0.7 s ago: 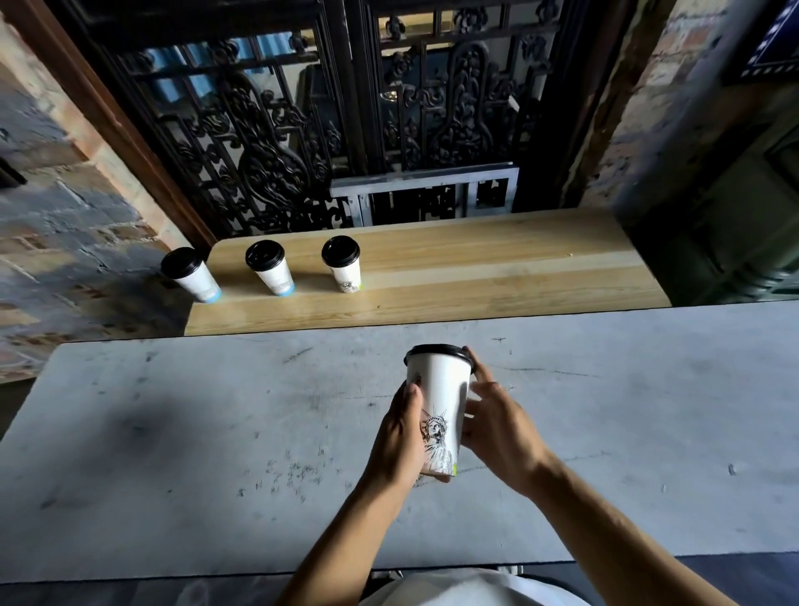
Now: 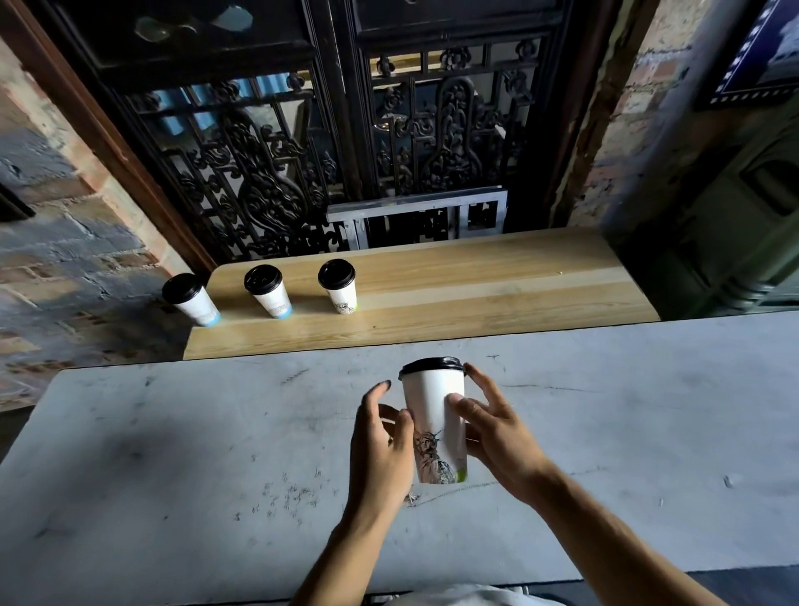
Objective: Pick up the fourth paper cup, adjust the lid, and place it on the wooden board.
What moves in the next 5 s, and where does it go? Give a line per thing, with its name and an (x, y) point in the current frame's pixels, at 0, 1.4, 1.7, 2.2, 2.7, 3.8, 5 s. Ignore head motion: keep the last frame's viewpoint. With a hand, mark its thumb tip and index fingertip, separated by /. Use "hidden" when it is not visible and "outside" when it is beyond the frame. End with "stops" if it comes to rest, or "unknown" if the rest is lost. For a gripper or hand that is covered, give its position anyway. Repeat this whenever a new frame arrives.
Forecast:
white paper cup with black lid: (436, 420) (428, 419) (426, 410) (427, 405) (424, 412) (427, 409) (420, 277)
left hand: (406, 412)/(400, 383) (401, 423)/(404, 406) (413, 418)/(400, 399) (396, 423)/(405, 406) (393, 416)/(396, 404) (407, 425)/(406, 398) (412, 299)/(406, 280)
right hand: (446, 398)/(458, 366) (457, 409)/(441, 385) (453, 414)/(447, 378) (454, 405)/(438, 390) (449, 421)/(443, 385) (450, 427)/(440, 394) (421, 299)/(425, 285)

